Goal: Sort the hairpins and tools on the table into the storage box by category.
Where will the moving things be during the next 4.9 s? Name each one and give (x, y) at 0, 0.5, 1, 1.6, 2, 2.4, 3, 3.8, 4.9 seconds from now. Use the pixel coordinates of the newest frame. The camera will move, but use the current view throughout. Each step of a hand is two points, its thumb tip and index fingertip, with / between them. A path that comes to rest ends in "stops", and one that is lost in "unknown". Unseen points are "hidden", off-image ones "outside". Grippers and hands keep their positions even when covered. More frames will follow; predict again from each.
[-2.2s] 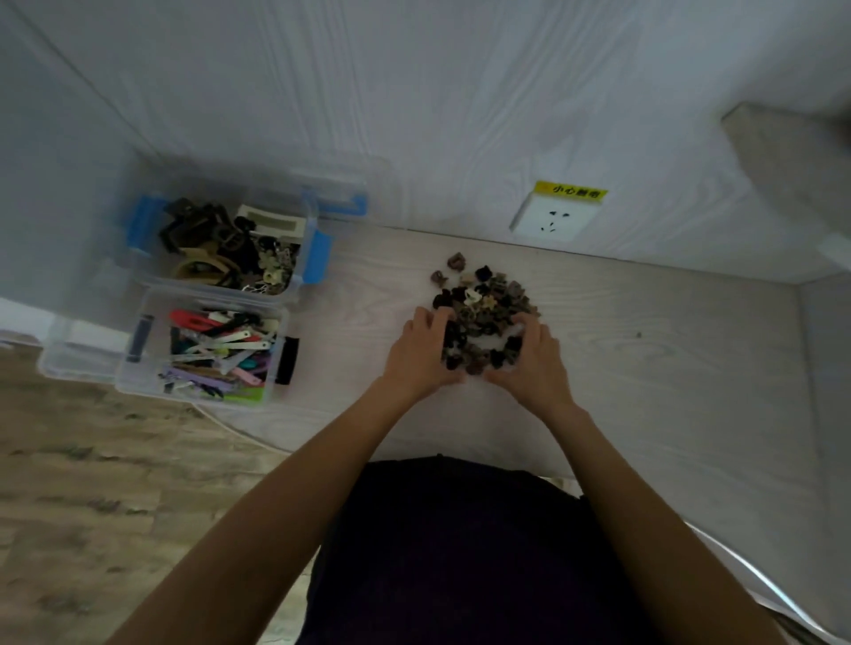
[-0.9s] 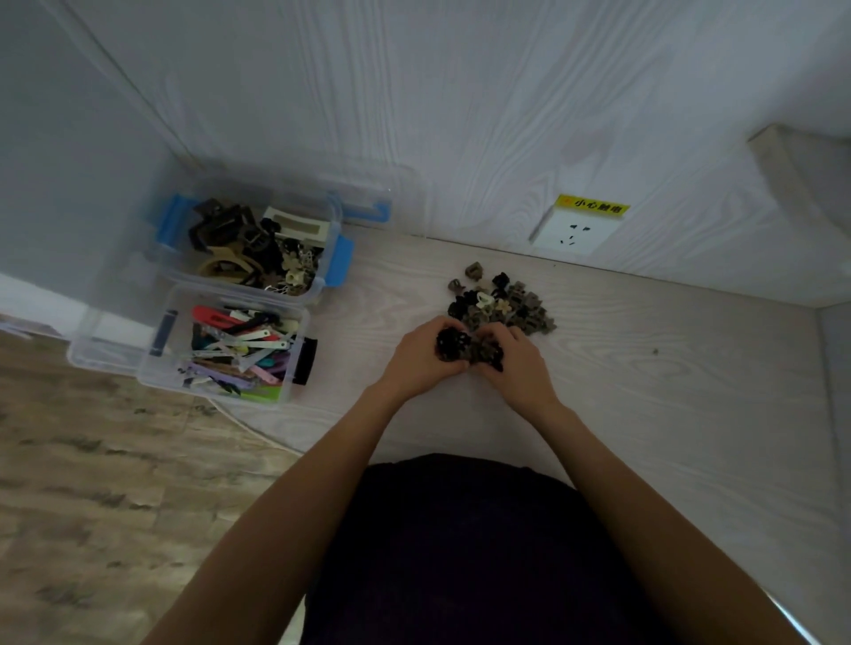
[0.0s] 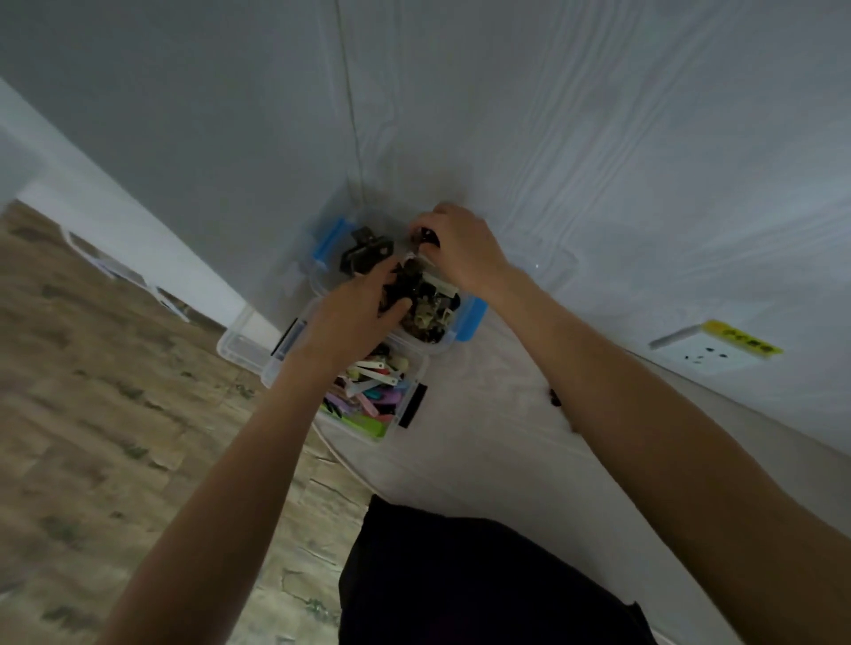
bunch of small claw hair clips: (642, 430) (642, 430) (642, 430) (616, 436) (612, 435) (626, 430) (417, 280) hidden hidden
bunch of small claw hair clips: hidden hidden (597, 381) (597, 381) (597, 381) (597, 381) (597, 381) (597, 381) (570, 403)
left hand: (406, 300)/(397, 254) (406, 262)/(405, 256) (556, 419)/(562, 346) (560, 431)/(557, 392) (560, 435)/(561, 393) (570, 429)/(567, 393) (381, 290)/(374, 260) (460, 319)/(469, 306) (574, 418)/(578, 384)
right hand: (424, 239)/(412, 228) (483, 275)/(463, 265) (598, 441)/(645, 406) (574, 439)/(583, 409) (556, 435)/(572, 401) (575, 418)/(578, 398) (428, 281)/(427, 265) (561, 374)/(548, 358) (567, 421)/(586, 389)

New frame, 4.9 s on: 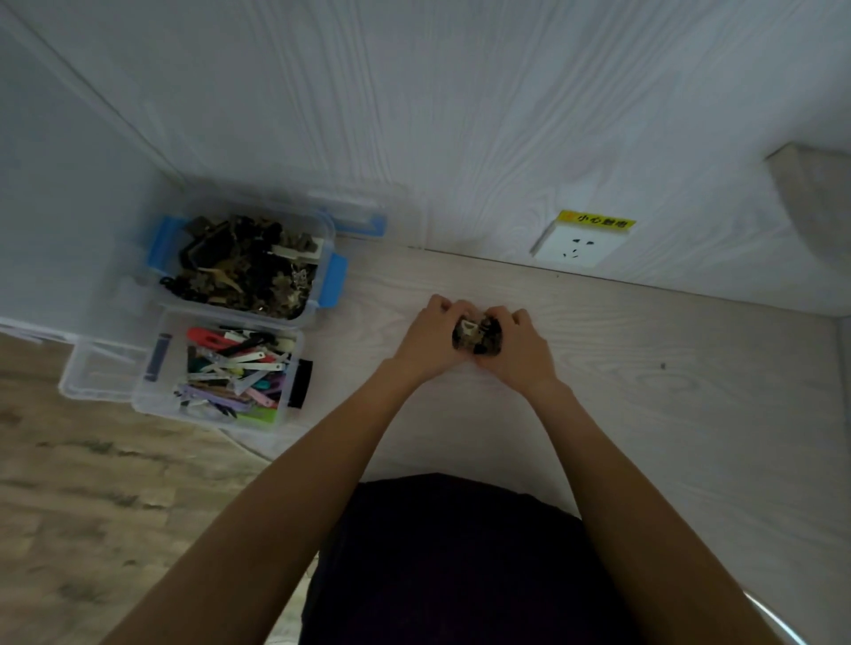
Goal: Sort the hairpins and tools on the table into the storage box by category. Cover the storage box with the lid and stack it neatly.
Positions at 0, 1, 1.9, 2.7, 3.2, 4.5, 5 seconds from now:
bunch of small claw hair clips: (476, 334) (441, 310) (227, 262) hidden hidden hidden hidden
clear lid with blue handle: (346, 213) (346, 213) (346, 213) (346, 213) (346, 213) (258, 251) (273, 245)
left hand: (476, 348)/(475, 313) (432, 330)/(429, 291) (205, 276)/(206, 249) (231, 286)/(227, 262) (252, 286)/(246, 245) (126, 270)/(140, 247) (197, 275)/(180, 256)
right hand: (473, 353)/(487, 316) (434, 323)/(451, 295) (249, 279)/(237, 259) (271, 283)/(260, 264) (271, 308)/(294, 296) (257, 317)/(276, 295) (282, 289)/(287, 265)

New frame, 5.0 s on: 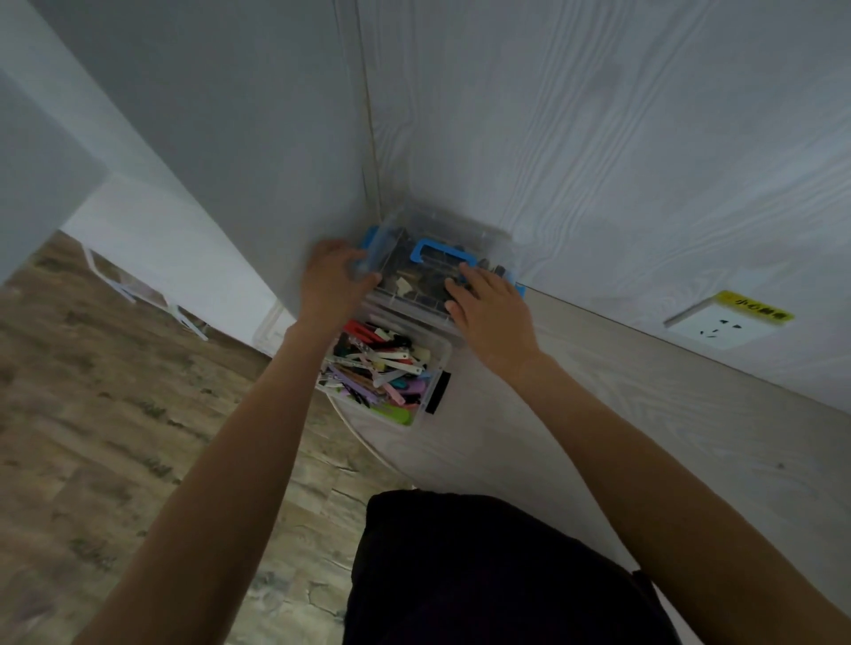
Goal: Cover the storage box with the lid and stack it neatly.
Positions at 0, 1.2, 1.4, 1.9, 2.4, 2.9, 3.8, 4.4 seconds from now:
clear storage box with blue latches: (437, 282) (463, 281) (457, 284) stops
clear lid with blue handle: (440, 263) (466, 264) stops
clear lid with cartoon sticker: (275, 328) (275, 328) (273, 328) (267, 327) (365, 378) (380, 360) stops
left hand: (380, 273)/(365, 254) (408, 259)/(390, 227) (336, 291)/(322, 265) (246, 329)/(255, 325) (301, 425)/(316, 401) (306, 359)/(315, 342) (317, 354)/(325, 333) (300, 348)/(304, 321)
right hand: (450, 302)/(452, 283) (508, 299)/(544, 279) (436, 312)/(447, 277) (348, 403)/(360, 329) (424, 358)/(424, 345) (409, 391)/(441, 354) (409, 392)/(438, 387) (422, 405)/(439, 378)

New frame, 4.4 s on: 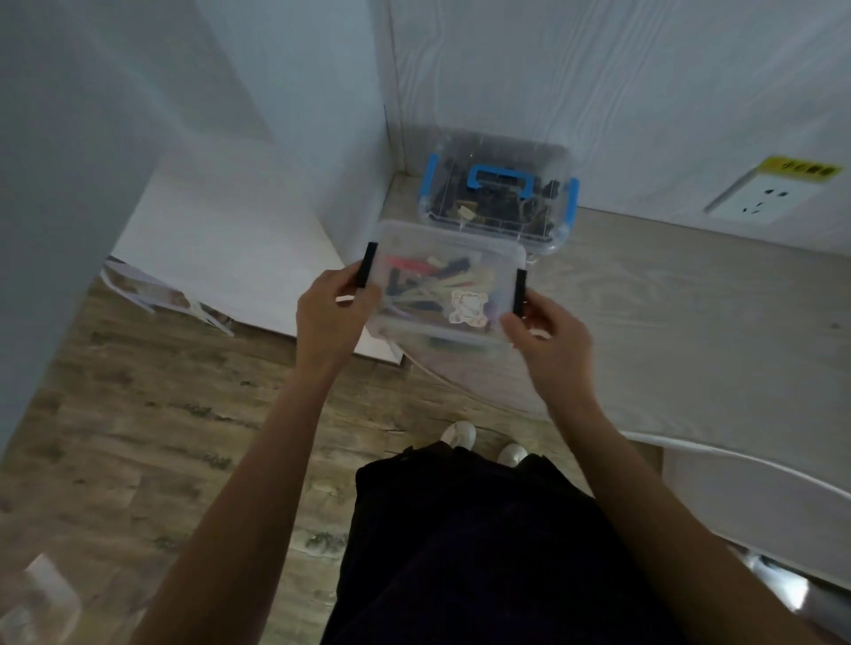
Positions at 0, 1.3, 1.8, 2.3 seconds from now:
clear storage box with blue latches: (496, 206) (648, 277) outside outside
clear lid with blue handle: (499, 188) (640, 293) outside outside
small clear box with black latches: (443, 291) (691, 234) outside outside
clear lid with cartoon sticker: (444, 279) (713, 212) outside outside
left hand: (372, 282)/(366, 258) (633, 200)/(609, 177) outside outside
right hand: (502, 311)/(512, 284) (804, 273)/(757, 261) outside outside

